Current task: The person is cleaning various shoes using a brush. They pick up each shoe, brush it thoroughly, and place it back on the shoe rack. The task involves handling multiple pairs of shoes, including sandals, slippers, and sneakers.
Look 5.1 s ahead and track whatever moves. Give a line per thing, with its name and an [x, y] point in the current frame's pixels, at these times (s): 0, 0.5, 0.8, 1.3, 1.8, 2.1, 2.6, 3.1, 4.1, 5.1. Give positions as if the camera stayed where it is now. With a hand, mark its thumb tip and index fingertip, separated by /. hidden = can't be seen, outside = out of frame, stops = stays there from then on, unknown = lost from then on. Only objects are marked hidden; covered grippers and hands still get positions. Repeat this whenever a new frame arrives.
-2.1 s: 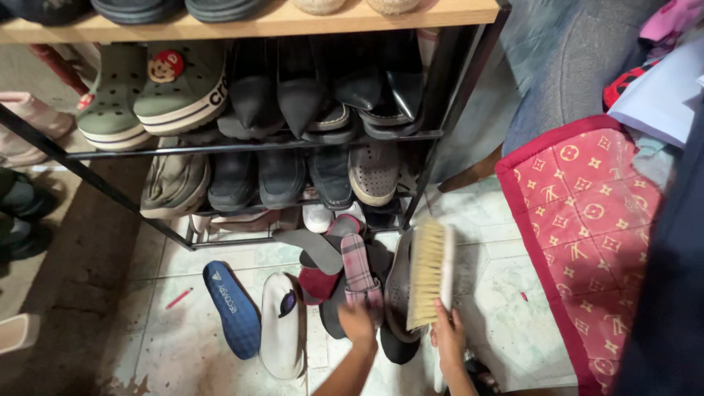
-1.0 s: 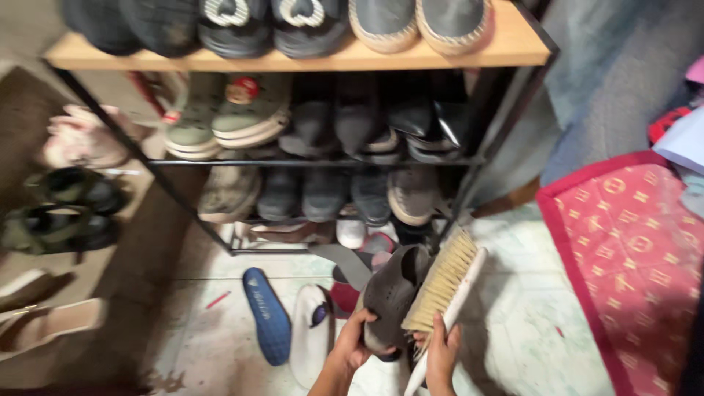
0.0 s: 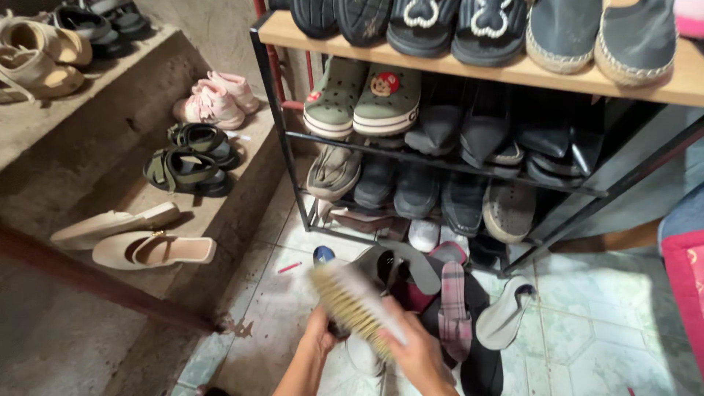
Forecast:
white hand brush with yellow bristles: [355, 308] [412, 283] [394, 292] [372, 290] [430, 280] [405, 287] [417, 290] [437, 285] [380, 307] [401, 287]
grey perforated slip-on shoe: [372, 275] [362, 290] [356, 301] [372, 273] [365, 282] [364, 294] [371, 307] [375, 294] [381, 291] [369, 300]
left hand: [327, 290]/[345, 296] [339, 289]/[343, 287] [340, 294]/[344, 289] [337, 290]/[340, 287] [339, 293]/[340, 286] [340, 297]/[342, 292] [337, 294]/[329, 293] [332, 308]/[344, 315] [328, 309]/[338, 315] [335, 282]/[355, 289]
right hand: [383, 332]/[391, 300] [425, 304]/[436, 278] [418, 309]/[425, 283] [398, 316]/[408, 286] [446, 304]/[458, 282] [424, 308]/[433, 284] [429, 313]/[442, 301] [451, 309]/[463, 284] [404, 327]/[409, 299] [420, 308]/[426, 284]

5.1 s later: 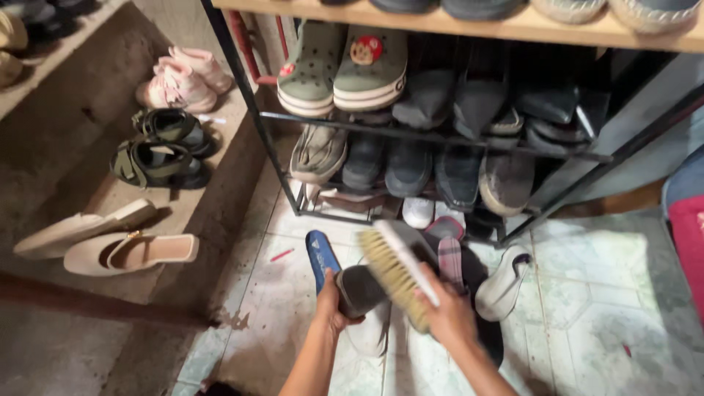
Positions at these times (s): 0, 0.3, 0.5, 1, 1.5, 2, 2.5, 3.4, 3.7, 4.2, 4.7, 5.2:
white hand brush with yellow bristles: [397, 273] [378, 283] [440, 289] [432, 296] [410, 277] [439, 255] [400, 269] [439, 284] [430, 285] [443, 289] [447, 282] [465, 276]
grey perforated slip-on shoe: [365, 286] [357, 290] [375, 292] [376, 301] [377, 290] [355, 265] [366, 280] [373, 258] [435, 208] [460, 176] stops
left hand: [329, 271]/[350, 276] [331, 267]/[355, 273] [342, 270]/[358, 275] [364, 301]/[359, 281] [355, 307]/[356, 273] [317, 288]/[314, 253] [337, 298]/[338, 262] [324, 274]/[324, 246] [385, 220]/[384, 209] [436, 178]/[439, 173] [442, 182]/[425, 182] [362, 304]/[338, 297]
right hand: [418, 293]/[423, 267] [405, 304]/[411, 277] [452, 299]/[459, 278] [447, 314]/[455, 295] [430, 296]/[437, 272] [451, 283]/[470, 258] [426, 293]/[433, 262] [452, 297]/[460, 279] [444, 299]/[451, 281] [459, 309]/[463, 290] [466, 304]/[468, 300] [470, 296]/[464, 300]

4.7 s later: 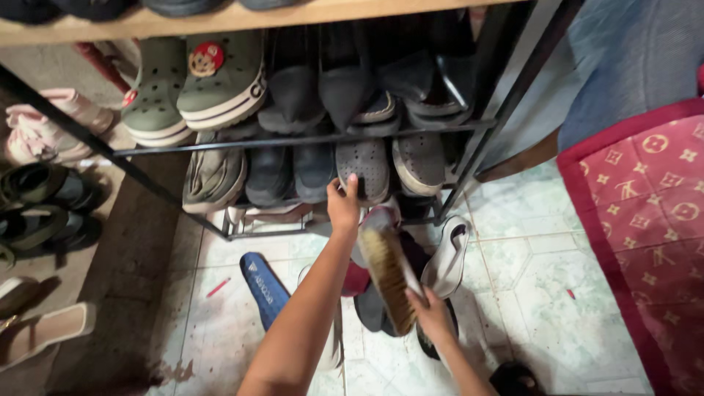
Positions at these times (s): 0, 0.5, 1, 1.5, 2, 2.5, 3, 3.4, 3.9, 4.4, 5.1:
white hand brush with yellow bristles: [389, 275] [399, 268] [350, 294] [285, 316] [277, 312] [418, 267] [377, 284] [338, 293] [332, 292] [385, 273] [346, 290]
white slip-on shoe: [332, 335] [332, 335] [235, 320] [122, 383] [197, 359] [305, 291] [334, 274] [342, 266] [348, 268] [340, 286] [362, 279]
left hand: [353, 177]/[340, 179] [316, 315]/[290, 314] [304, 321]/[309, 318] [271, 300]/[287, 291] [279, 292]/[294, 285] [322, 260]/[342, 260] [324, 278]/[345, 277] [320, 270]/[341, 267] [322, 270]/[342, 270] [318, 276]/[342, 276] [329, 272]/[345, 272]
right hand: [410, 293]/[415, 287] [406, 288]/[404, 293] [361, 315]/[367, 309] [322, 339]/[323, 297] [319, 335]/[320, 295] [427, 294]/[443, 268] [403, 305]/[406, 276] [372, 316]/[372, 285] [365, 318]/[367, 286] [400, 295]/[410, 266] [371, 315]/[379, 282]

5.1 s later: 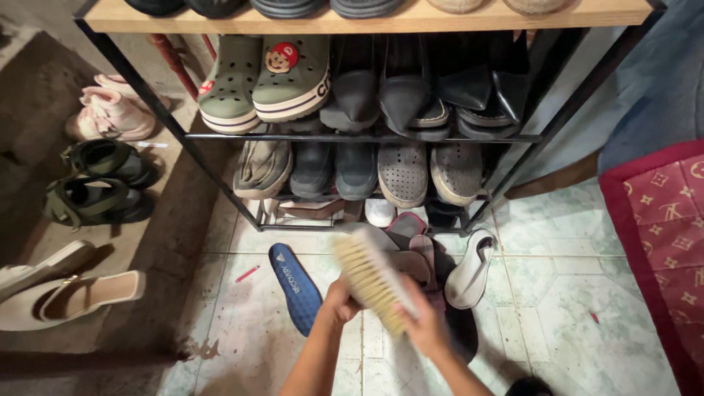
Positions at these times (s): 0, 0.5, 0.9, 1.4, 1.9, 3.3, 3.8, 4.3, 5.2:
white hand brush with yellow bristles: [372, 279] [382, 276] [372, 272] [370, 282] [382, 269] [421, 266] [486, 287] [481, 287] [270, 327]
white slip-on shoe: [394, 267] [332, 270] [310, 267] [286, 183] [279, 176] [310, 157] stops
white slip-on shoe: [470, 271] [470, 271] [470, 271] [470, 271] [470, 271] [470, 271] [470, 271] [481, 248] [299, 268]
left hand: [351, 266]/[365, 267] [298, 264]/[321, 263] [285, 261]/[297, 261] [243, 204]/[251, 194] [251, 196]/[254, 185] [376, 244]/[380, 252] [448, 287]/[432, 279] [459, 266]/[459, 270] [276, 270]/[307, 267]
right hand: [395, 305]/[404, 275] [400, 298]/[411, 269] [392, 297]/[402, 267] [388, 304]/[396, 275] [397, 290]/[405, 266] [430, 286]/[433, 283] [486, 300]/[478, 315] [480, 309]/[466, 312] [316, 339]/[316, 300]

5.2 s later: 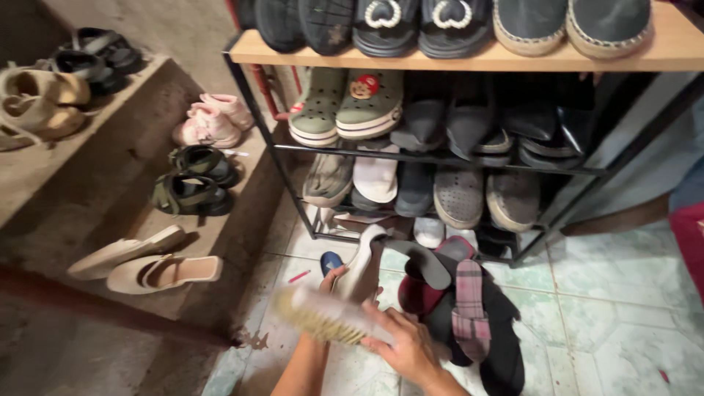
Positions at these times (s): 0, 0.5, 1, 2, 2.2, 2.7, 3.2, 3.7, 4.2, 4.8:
white hand brush with yellow bristles: [330, 317] [323, 313] [329, 305] [380, 275] [353, 292] [407, 257] [431, 255] [430, 250] [375, 266] [387, 269]
white slip-on shoe: [360, 270] [337, 259] [350, 259] [354, 298] [345, 296] [348, 300] [347, 303] [339, 295] [352, 296] [353, 288]
left hand: [339, 268]/[365, 271] [308, 268]/[334, 268] [313, 275]/[344, 276] [336, 259]/[367, 264] [335, 256]/[365, 260] [333, 261]/[368, 278] [333, 259]/[365, 275] [320, 254]/[354, 263] [339, 258]/[361, 259] [336, 251]/[360, 250]
right hand: [369, 336]/[373, 300] [366, 329]/[369, 295] [368, 324]/[371, 290] [407, 301]/[417, 270] [382, 316]/[389, 279] [428, 285]/[440, 254] [446, 280]/[462, 251] [439, 273]/[454, 246] [400, 293]/[406, 262] [406, 292]/[419, 272]

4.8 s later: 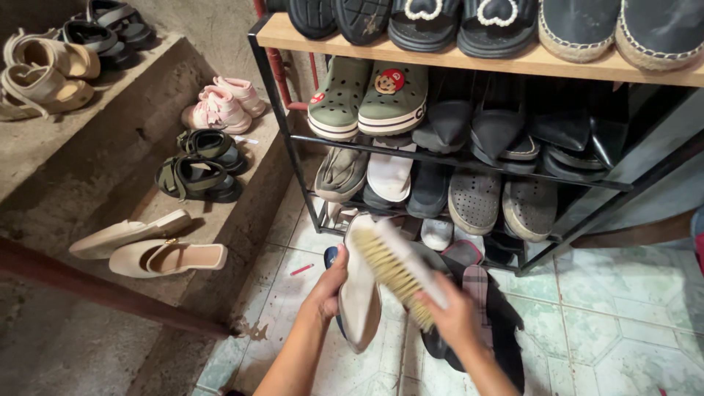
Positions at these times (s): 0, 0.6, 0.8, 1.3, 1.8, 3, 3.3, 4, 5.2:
white hand brush with yellow bristles: [396, 271] [402, 270] [425, 274] [455, 285] [468, 294] [478, 299] [448, 293] [403, 297] [403, 288]
white slip-on shoe: [359, 288] [376, 264] [386, 226] [434, 182] [441, 176] stops
grey and black insole: hidden hidden hidden hidden hidden [423, 237] [407, 279] [420, 285] [431, 268]
left hand: [345, 249]/[369, 250] [376, 282]/[377, 266] [379, 260]/[378, 237] [422, 178]/[417, 172] [421, 192]/[427, 174] [401, 247]/[401, 237] [389, 282]/[395, 278] [378, 293]/[388, 286] [375, 278]/[383, 269]
right hand: [415, 295]/[428, 276] [422, 295]/[417, 283] [443, 298]/[438, 294] [470, 307]/[463, 307] [482, 313]/[477, 315] [487, 317]/[479, 322] [456, 315]/[464, 310] [427, 322]/[437, 294] [421, 316]/[434, 292]

